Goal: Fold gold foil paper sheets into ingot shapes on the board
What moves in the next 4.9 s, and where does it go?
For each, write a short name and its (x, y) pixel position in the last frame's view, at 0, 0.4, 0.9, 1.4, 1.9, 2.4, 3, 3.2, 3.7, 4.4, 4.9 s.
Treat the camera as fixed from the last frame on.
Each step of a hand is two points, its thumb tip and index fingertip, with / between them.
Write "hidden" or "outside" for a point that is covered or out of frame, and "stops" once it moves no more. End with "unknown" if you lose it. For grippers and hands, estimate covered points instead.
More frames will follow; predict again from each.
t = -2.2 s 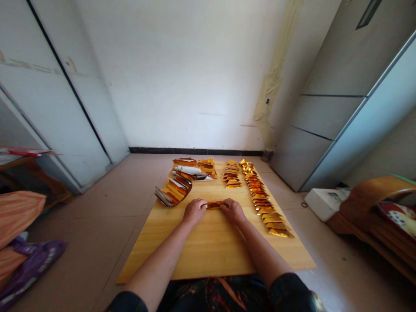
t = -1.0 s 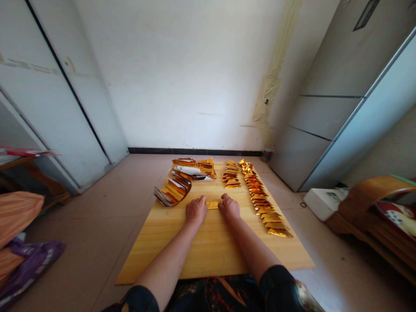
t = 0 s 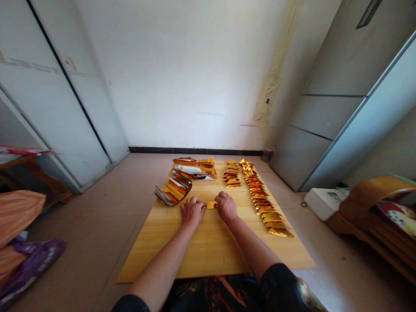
right hand: (217, 204)/(216, 203) (216, 204)/(213, 205) (205, 206)/(213, 203) (213, 209)/(213, 204) (221, 208)/(220, 204) (228, 204)/(225, 202) (221, 207)/(221, 203) (223, 207)/(220, 207) (223, 208)/(220, 210) (222, 209)/(221, 211) (217, 210)/(217, 214)

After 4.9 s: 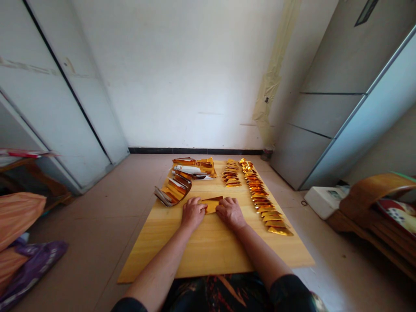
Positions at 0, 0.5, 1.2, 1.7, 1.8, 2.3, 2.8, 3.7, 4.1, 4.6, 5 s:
left hand: (202, 208)/(208, 206) (207, 207)/(208, 206) (206, 205)/(206, 207) (206, 205)/(205, 207) (205, 205)/(205, 207) (204, 204)/(205, 207) (205, 205)/(205, 206) (211, 207)/(212, 209) (210, 208)/(211, 211) (207, 214)/(211, 211) (208, 214)/(212, 210)
right hand: (217, 210)/(217, 213) (217, 206)/(216, 208) (223, 205)/(224, 207) (222, 205)/(223, 204) (222, 205)/(223, 204) (221, 205)/(223, 203) (221, 206)/(223, 204) (220, 203)/(220, 204) (220, 203)/(218, 203) (219, 205)/(218, 203) (212, 207)/(218, 200)

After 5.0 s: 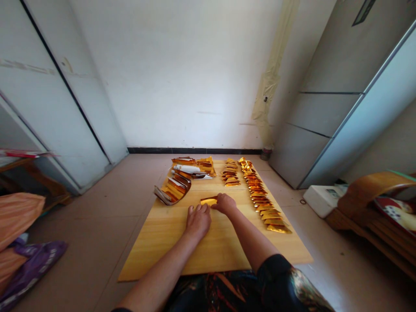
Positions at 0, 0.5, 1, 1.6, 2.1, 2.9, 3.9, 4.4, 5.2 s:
right hand: (211, 206)/(217, 199) (220, 206)/(219, 203) (222, 204)/(219, 204) (221, 202)/(218, 202) (225, 204)/(221, 202) (221, 206)/(220, 203) (220, 206)/(218, 202) (221, 204)/(218, 204) (222, 203)/(221, 203)

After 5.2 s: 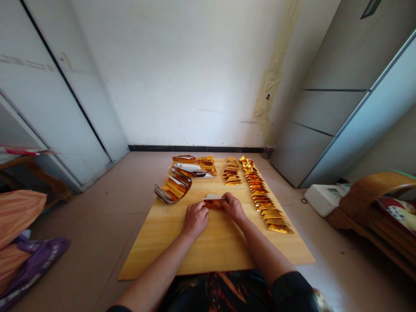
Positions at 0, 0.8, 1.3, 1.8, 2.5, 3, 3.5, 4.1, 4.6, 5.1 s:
gold foil paper sheet: (214, 202) (214, 205) (213, 206) (215, 208) (215, 210) stops
left hand: (206, 213)/(209, 214) (204, 209)/(203, 208) (200, 211)/(206, 209) (202, 213)/(208, 213) (206, 215)/(210, 218) (209, 218)/(215, 219) (209, 219)/(217, 215) (209, 218)/(220, 214) (208, 218)/(215, 214) (209, 217)/(212, 217)
right hand: (223, 202)/(222, 203) (213, 210)/(217, 205) (221, 211)/(215, 204) (225, 215)/(219, 214) (227, 219)/(220, 218) (226, 204)/(221, 199) (222, 204)/(219, 199) (219, 208)/(217, 208) stops

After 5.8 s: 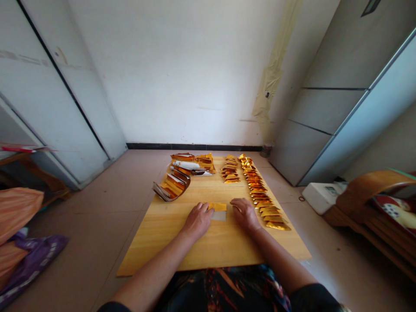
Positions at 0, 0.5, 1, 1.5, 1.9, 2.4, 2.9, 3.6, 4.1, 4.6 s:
left hand: (208, 214)/(214, 212) (208, 215)/(213, 212) (208, 220)/(215, 217) (213, 221)/(218, 217) (215, 220)/(217, 218) (213, 216)/(216, 215) stops
right hand: (235, 206)/(229, 205) (223, 218)/(220, 215) (222, 221)/(221, 216) (222, 222)/(219, 217) (220, 218)/(219, 217) (222, 216)/(221, 216) (220, 212)/(223, 214) stops

